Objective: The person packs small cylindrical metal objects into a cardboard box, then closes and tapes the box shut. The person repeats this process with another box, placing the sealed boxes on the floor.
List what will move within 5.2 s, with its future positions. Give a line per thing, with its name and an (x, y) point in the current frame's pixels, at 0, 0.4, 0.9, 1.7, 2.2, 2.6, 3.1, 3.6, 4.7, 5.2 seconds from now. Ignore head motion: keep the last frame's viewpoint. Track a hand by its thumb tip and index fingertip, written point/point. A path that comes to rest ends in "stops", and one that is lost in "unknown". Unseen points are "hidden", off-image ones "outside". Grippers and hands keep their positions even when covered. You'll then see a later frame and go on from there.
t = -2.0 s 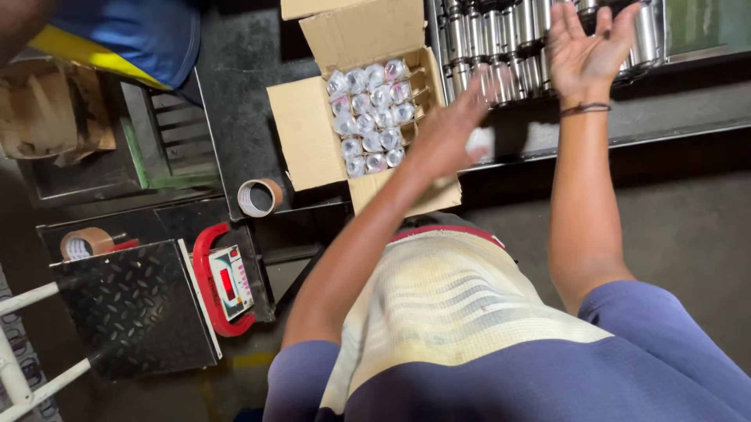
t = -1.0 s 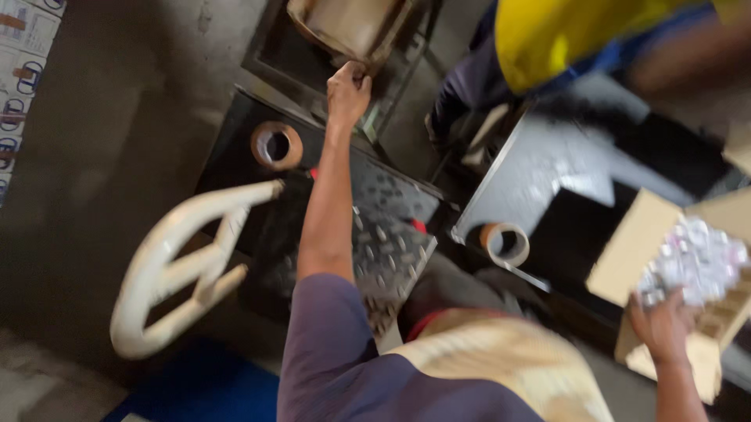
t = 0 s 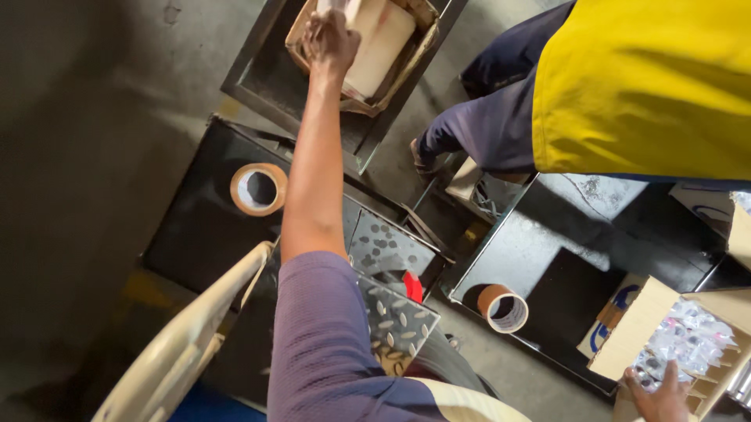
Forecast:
stack of plastic bags: (338, 12) (515, 272) outside outside outside (647, 355) (674, 366) (694, 372) (597, 366) (646, 343)
steel cylinder: hidden hidden hidden hidden hidden hidden hidden (734, 368) (636, 372) (681, 405)
clear plastic bag: hidden hidden hidden hidden hidden hidden outside (750, 415) (636, 372) (681, 405)
left hand: (349, 19)/(337, 11) (481, 265)/(481, 257) outside/(581, 411) (687, 406)/(685, 387) outside (651, 352)/(647, 341) (668, 376)/(667, 368) (704, 378)/(681, 368) (615, 360)/(609, 346) (651, 357)/(634, 339)
right hand: (622, 365)/(679, 356) (565, 293)/(584, 242) outside/(614, 399) outside outside/(594, 414) (658, 385)/(664, 381) (686, 414)/(703, 404) (701, 356)/(692, 360) (607, 363)/(624, 358) (674, 397)/(710, 379)

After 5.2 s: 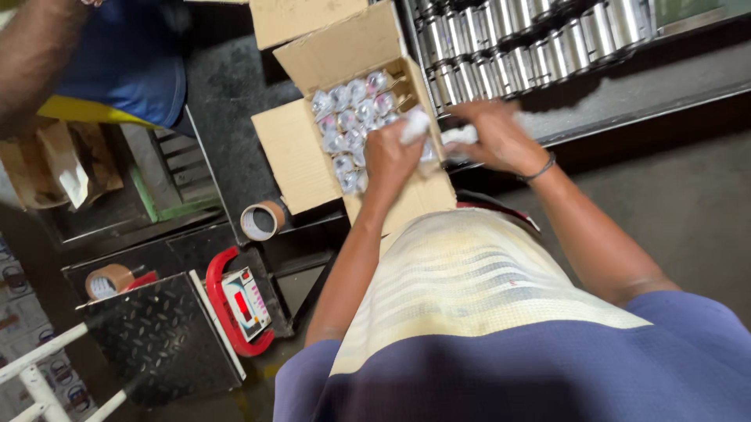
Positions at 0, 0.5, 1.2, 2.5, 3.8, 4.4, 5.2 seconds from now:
stack of plastic bags: (413, 127) (383, 129) (373, 190) (391, 126) (409, 166) (381, 127) (421, 172)
clear plastic bag: (458, 137) (412, 112) (406, 144) hidden hidden hidden hidden
clear plastic bag: hidden hidden hidden (422, 134) hidden (416, 152) (416, 152)
clear plastic bag: hidden hidden hidden hidden (422, 125) (412, 124) (385, 159)
left hand: (426, 132)/(414, 130) (401, 126)/(396, 131) (369, 154)/(372, 161) (406, 123)/(404, 130) (399, 136)/(400, 125) (397, 125)/(390, 137) (434, 171)/(433, 172)
right hand: (439, 151)/(441, 110) outside (412, 156)/(402, 138) outside (423, 117)/(433, 124) unknown

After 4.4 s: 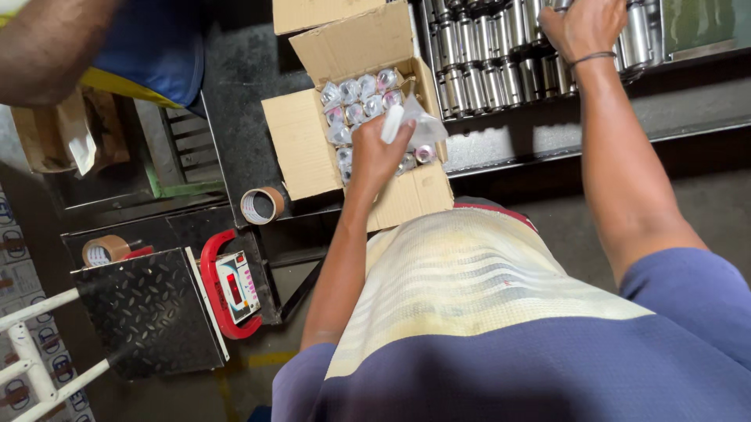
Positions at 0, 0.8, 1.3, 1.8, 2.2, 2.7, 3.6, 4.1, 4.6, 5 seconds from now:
stack of plastic bags: (392, 123) (427, 172) (372, 162) (381, 187) (409, 164) (369, 127) (379, 181) (385, 167) (411, 144) (376, 128)
steel cylinder: hidden (455, 159) (438, 170) (426, 122) hidden hidden hidden hidden hidden hidden
steel cylinder: hidden hidden hidden hidden hidden (549, 10) (422, 112) hidden hidden hidden
clear plastic bag: (422, 123) (393, 156) (428, 159) (426, 122) hidden hidden hidden hidden hidden hidden
clear plastic bag: hidden hidden hidden hidden (419, 124) (399, 131) (417, 110) hidden hidden hidden
clear plastic bag: hidden hidden hidden hidden hidden hidden hidden hidden (441, 167) (412, 119)
left hand: (407, 123)/(400, 134) (439, 172)/(439, 173) (390, 136)/(391, 140) (383, 155)/(385, 152) (399, 134)/(399, 124) (389, 129)/(381, 133) (375, 142)/(378, 153) (391, 144)/(394, 134) (425, 125)/(424, 123) (386, 123)/(383, 130)

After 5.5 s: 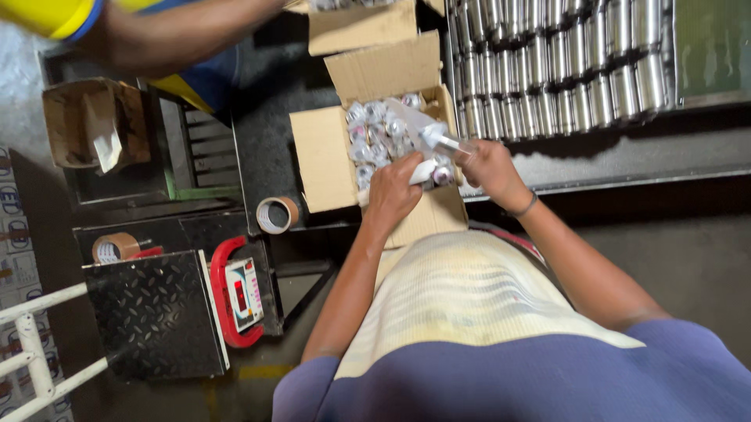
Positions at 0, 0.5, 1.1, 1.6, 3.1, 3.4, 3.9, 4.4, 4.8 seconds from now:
white cardboard box: (399, 143) (399, 143) (399, 143) (399, 143) (399, 143) (397, 146) (400, 143) (381, 194) (383, 191)
stack of plastic bags: (422, 172) (445, 180) (388, 205) (418, 194) (380, 204) (353, 214) (376, 225) (307, 185) (350, 203)
steel cylinder: (446, 143) (436, 164) (442, 119) (435, 119) (435, 119) (439, 119) (446, 124) (421, 179) hidden
steel cylinder: hidden hidden hidden hidden (437, 96) (438, 101) (448, 102) (425, 161) hidden
clear plastic bag: (413, 123) (416, 162) (442, 119) (435, 119) (435, 119) (439, 119) (446, 124) (421, 179) hidden
left hand: (420, 179)/(426, 160) (439, 172)/(439, 171) (395, 176)/(394, 181) (402, 162)/(410, 154) (386, 169)/(389, 182) (364, 208)/(355, 208) (386, 193)/(388, 203) (347, 199)/(287, 167) (372, 194)/(373, 164)
right hand: (459, 155)/(456, 157) (444, 177)/(431, 160) (439, 129)/(430, 113) (425, 159)/(424, 151) (432, 105)/(436, 87) (436, 95)/(439, 81) (494, 182)/(472, 187) (421, 184)/(435, 148) (424, 209)/(437, 178)

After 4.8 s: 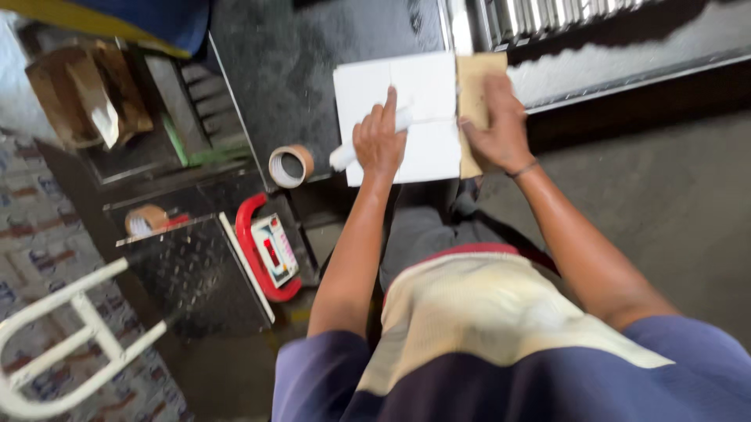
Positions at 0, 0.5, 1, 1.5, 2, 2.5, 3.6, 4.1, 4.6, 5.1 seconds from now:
white cardboard box: (405, 117) (413, 117) (420, 115) (415, 112) (414, 111) (417, 105) (423, 101) (400, 117) stops
stack of plastic bags: (370, 138) (397, 154) (401, 156) (383, 157) (384, 156) (389, 148) (391, 140) (382, 185) (376, 222) (377, 229)
brown tape roll: (291, 165) (291, 165) (350, 107) (422, 101) (418, 103) (419, 98) (398, 86) (413, 180) (416, 192) (312, 152)
left hand: (393, 124)/(389, 88) (418, 132)/(421, 110) (428, 123)/(422, 104) (429, 142)/(421, 117) (426, 142)/(416, 117) (434, 131)/(421, 115) (439, 110)/(409, 106) (426, 153)/(416, 156) (401, 199)/(397, 195) (370, 191)/(374, 189)
right hand: (456, 133)/(468, 93) (402, 103)/(413, 80) (372, 124)/(356, 114) (445, 105)/(444, 92) (441, 113)/(446, 112) (448, 117)/(450, 117) (356, 62)/(373, 39) (360, 120)/(366, 104) (401, 154)/(398, 152) (321, 187)/(317, 175)

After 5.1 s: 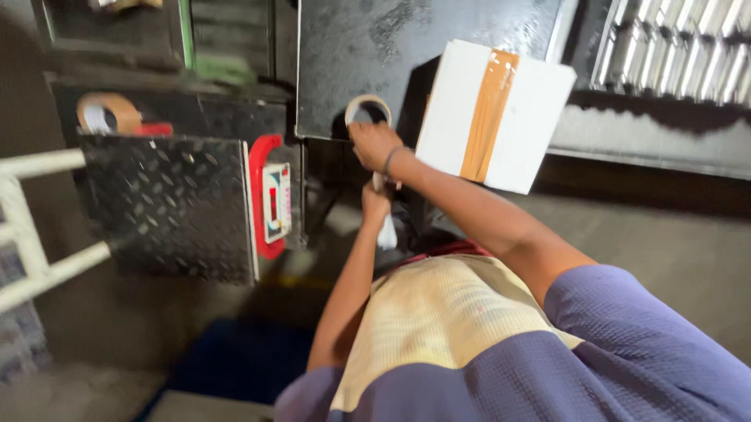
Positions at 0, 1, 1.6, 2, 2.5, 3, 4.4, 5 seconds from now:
white cardboard box: (493, 115) (250, 190) (186, 181) (223, 172) (498, 344) outside outside hidden
stack of plastic bags: (385, 217) (272, 257) (225, 255) (254, 233) (544, 322) (720, 369) outside outside
brown tape roll: (368, 115) (328, 134) (328, 134) (328, 134) hidden hidden hidden hidden
left hand: (392, 176)/(396, 176) (271, 246)/(278, 241) (209, 242)/(236, 233) (243, 230)/(238, 232) (528, 336)/(529, 328) (727, 387)/(699, 374) outside outside
right hand: (352, 155)/(351, 140) (195, 95)/(207, 98) (158, 99)/(177, 119) (157, 138)/(171, 147) (458, 388)/(470, 379) outside outside outside

